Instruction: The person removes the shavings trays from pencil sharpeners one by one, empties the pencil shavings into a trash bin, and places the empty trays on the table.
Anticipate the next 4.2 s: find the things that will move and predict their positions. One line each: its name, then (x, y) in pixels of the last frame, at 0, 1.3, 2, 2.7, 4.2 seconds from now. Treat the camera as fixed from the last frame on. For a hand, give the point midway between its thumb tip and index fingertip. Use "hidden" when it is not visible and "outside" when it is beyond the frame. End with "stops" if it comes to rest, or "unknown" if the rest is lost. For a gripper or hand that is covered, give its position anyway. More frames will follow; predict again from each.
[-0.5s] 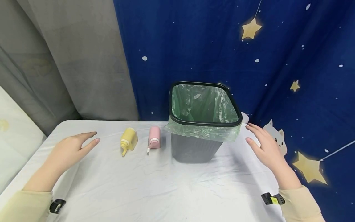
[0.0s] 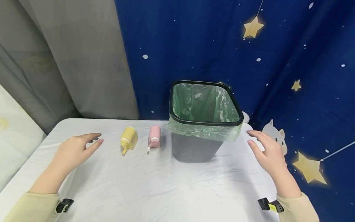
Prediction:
left hand: (97, 139) (113, 137) (116, 136) (120, 137) (123, 138)
right hand: (246, 136) (220, 155) (201, 161) (189, 162) (176, 161)

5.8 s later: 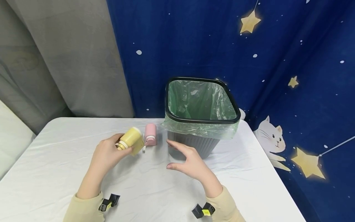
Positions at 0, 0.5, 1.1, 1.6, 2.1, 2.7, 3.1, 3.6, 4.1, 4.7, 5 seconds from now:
yellow pencil sharpener: (131, 140) (137, 145) (143, 152) (147, 160) (151, 164) (153, 166) (155, 168) (157, 170) (158, 172) stops
left hand: (125, 142) (130, 147) (136, 155) (141, 162) (144, 166) (146, 169) (148, 170) (154, 173) (157, 176) stops
right hand: (164, 155) (163, 154) (161, 156) (159, 162) (157, 167) (157, 172) (161, 175) (165, 177) (166, 179) stops

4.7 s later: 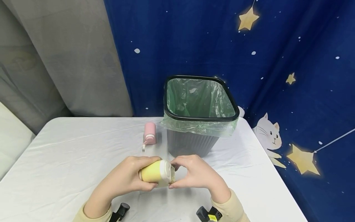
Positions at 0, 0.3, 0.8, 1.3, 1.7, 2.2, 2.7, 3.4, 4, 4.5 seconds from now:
yellow pencil sharpener: (156, 172) (156, 172) (142, 163) (141, 162) (142, 162) (143, 163) (145, 164) (147, 166) stops
translucent yellow shavings tray: (172, 174) (173, 174) (179, 162) (181, 160) (183, 159) (183, 159) (185, 158) (186, 158) (189, 157) (190, 156)
left hand: (156, 176) (155, 176) (141, 166) (140, 165) (141, 166) (142, 166) (144, 167) stops
right hand: (166, 179) (166, 178) (182, 165) (184, 163) (186, 162) (187, 162) (188, 161) (189, 162) (191, 161) (192, 160)

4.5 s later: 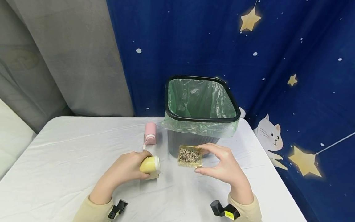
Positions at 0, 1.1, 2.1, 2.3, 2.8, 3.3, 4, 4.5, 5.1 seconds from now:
translucent yellow shavings tray: (190, 157) (193, 154) (199, 152) (200, 152) (206, 148) (213, 137) (222, 118) (229, 110) (229, 104)
left hand: (146, 168) (148, 171) (152, 158) (150, 151) (141, 129) (139, 110) (145, 98) (157, 102) (163, 104)
right hand: (192, 160) (195, 158) (201, 155) (202, 155) (209, 151) (216, 140) (225, 122) (232, 113) (231, 107)

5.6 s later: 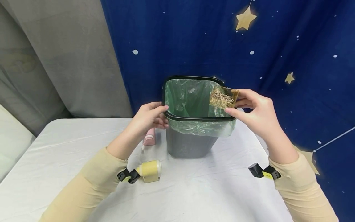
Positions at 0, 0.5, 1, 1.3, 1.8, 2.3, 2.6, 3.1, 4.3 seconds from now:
translucent yellow shavings tray: (224, 99) (221, 97) (224, 88) (222, 84) (221, 80) (219, 79) (218, 79) stops
right hand: (226, 101) (223, 99) (226, 92) (225, 86) (223, 81) (221, 80) (220, 80) (218, 79) (219, 76)

